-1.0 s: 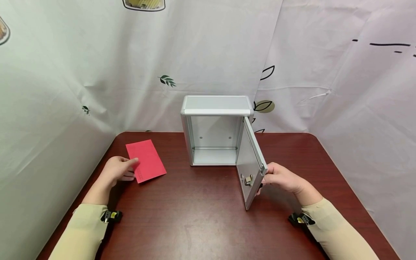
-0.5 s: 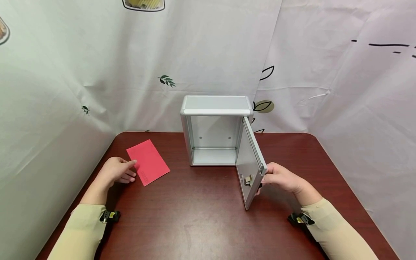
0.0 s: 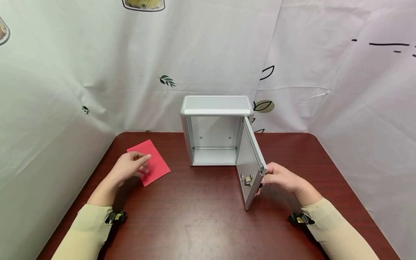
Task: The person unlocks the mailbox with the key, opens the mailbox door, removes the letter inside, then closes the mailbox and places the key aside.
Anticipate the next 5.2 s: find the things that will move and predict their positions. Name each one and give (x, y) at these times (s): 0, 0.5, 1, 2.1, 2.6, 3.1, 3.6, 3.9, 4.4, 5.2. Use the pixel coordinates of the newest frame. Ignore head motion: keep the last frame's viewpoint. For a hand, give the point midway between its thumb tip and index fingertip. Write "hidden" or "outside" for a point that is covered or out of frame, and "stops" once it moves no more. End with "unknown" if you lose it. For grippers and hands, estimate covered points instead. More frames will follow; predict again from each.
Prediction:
silver mailbox door with red characters: (250, 163) (250, 163) (248, 164) (238, 160) (230, 158) (225, 153) (220, 149) (218, 146) (218, 144) (217, 141)
bunch of black-headed keys: (261, 186) (260, 186) (258, 187) (242, 185) (227, 182) (216, 176) (207, 167) (203, 162) (201, 157) (201, 152)
left hand: (144, 158) (163, 150) (178, 144) (185, 145) stops
right hand: (257, 187) (256, 188) (254, 188) (239, 188) (223, 185) (212, 178) (202, 169) (198, 164) (196, 159) (194, 153)

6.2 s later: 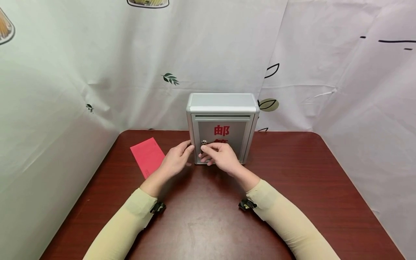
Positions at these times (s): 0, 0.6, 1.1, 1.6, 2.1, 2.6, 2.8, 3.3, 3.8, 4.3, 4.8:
bunch of black-headed keys: (203, 149) (202, 149) (203, 149) (204, 147) (204, 147) (204, 147) (204, 147) (204, 149) (203, 150) (201, 151) (202, 162)
right hand: (197, 150) (196, 149) (197, 149) (199, 149) (199, 149) (199, 149) (199, 149) (199, 151) (197, 153) (195, 155) (196, 166)

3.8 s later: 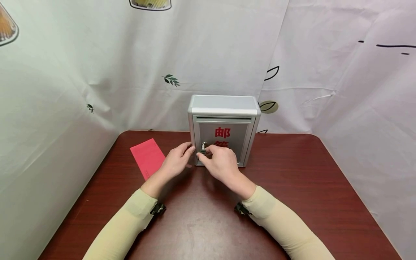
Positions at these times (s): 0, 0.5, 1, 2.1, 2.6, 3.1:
bunch of black-headed keys: (203, 151) (202, 153) (203, 164) (213, 186) (217, 184) (217, 185)
right hand: (198, 154) (196, 156) (197, 167) (209, 187) (216, 185) (219, 187)

